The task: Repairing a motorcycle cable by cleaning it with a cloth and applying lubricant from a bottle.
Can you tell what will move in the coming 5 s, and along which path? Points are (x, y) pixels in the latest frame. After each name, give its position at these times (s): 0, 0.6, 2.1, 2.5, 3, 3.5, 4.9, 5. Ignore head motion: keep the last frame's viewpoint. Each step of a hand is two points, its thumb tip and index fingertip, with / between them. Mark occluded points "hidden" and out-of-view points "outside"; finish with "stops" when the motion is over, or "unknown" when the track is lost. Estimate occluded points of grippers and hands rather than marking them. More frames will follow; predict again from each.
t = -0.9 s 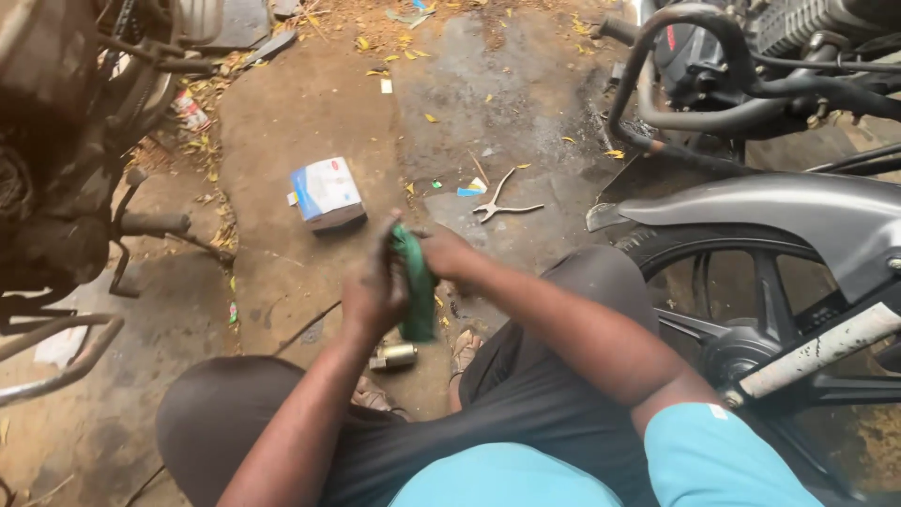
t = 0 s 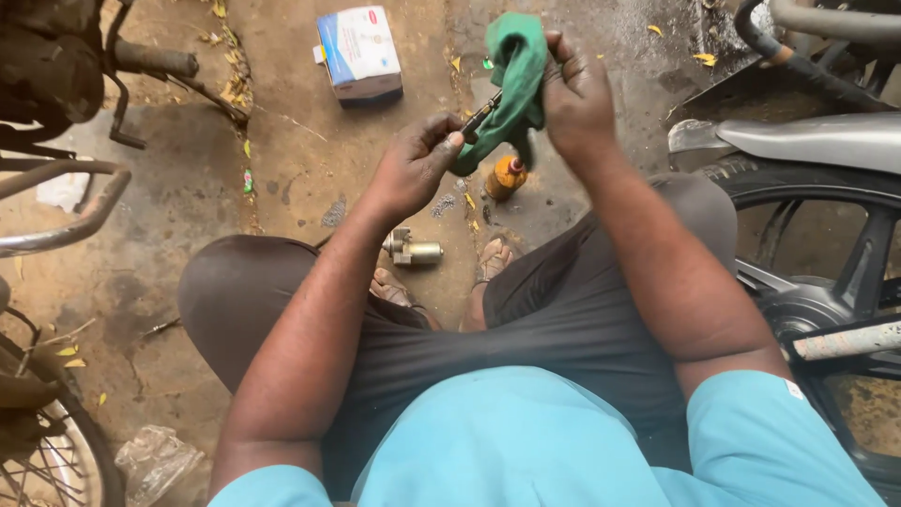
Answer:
green cloth: (512, 87) (503, 104) (472, 187) stops
black motorcycle cable with curved metal end: (476, 118) (471, 126) (492, 119) (492, 117) (494, 117) (494, 120) (486, 97) (488, 97)
left hand: (460, 137)/(468, 138) (463, 126)/(466, 152) (476, 129)/(480, 117) (476, 127)/(480, 114) (478, 128)/(486, 119) (479, 129)/(487, 121) (472, 109)/(470, 103) (472, 108)/(471, 101)
right hand: (535, 58)/(524, 48) (524, 71)/(516, 62) (538, 79)/(515, 67) (548, 107)/(521, 95) (548, 86)/(523, 69) (552, 85)/(524, 67) (542, 75)/(535, 80) (541, 63)/(532, 98)

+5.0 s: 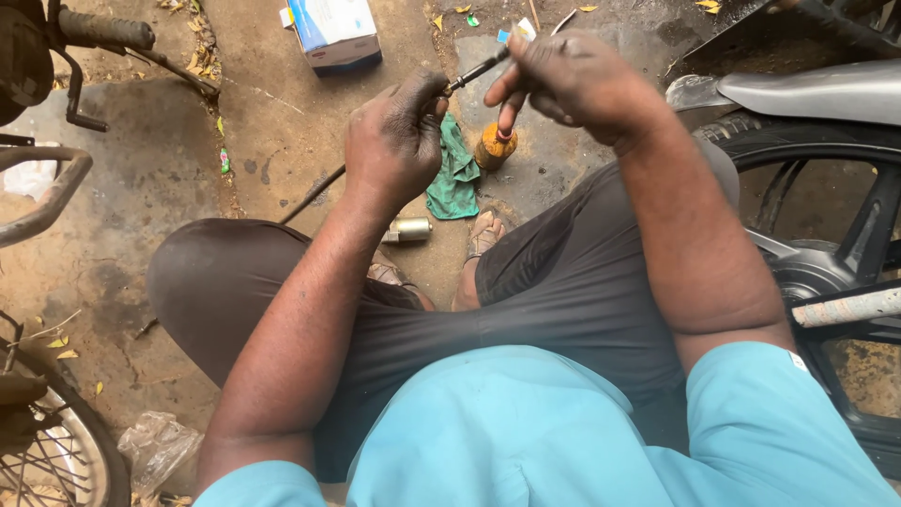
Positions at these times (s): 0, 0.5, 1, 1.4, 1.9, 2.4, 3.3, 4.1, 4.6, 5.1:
black motorcycle cable with curved metal end: (459, 82) (468, 88) (473, 94) (474, 95) (475, 103) (475, 102) (475, 91) (450, 68) (447, 69) (433, 69)
left hand: (443, 94)/(442, 87) (453, 109)/(458, 120) (449, 110)/(457, 102) (458, 114)/(463, 114) (467, 114)/(470, 116) (460, 119)/(463, 117) (455, 110)/(467, 106) (424, 94)/(432, 104) (433, 99)/(451, 103) (418, 92)/(430, 109)
right hand: (513, 42)/(506, 80) (510, 48)/(491, 29) (512, 66)/(509, 65) (496, 82)/(497, 74) (490, 100)/(494, 91) (498, 93)/(498, 84) (517, 71)/(513, 67) (510, 71)/(504, 44) (498, 70)/(489, 49) (518, 50)/(513, 54)

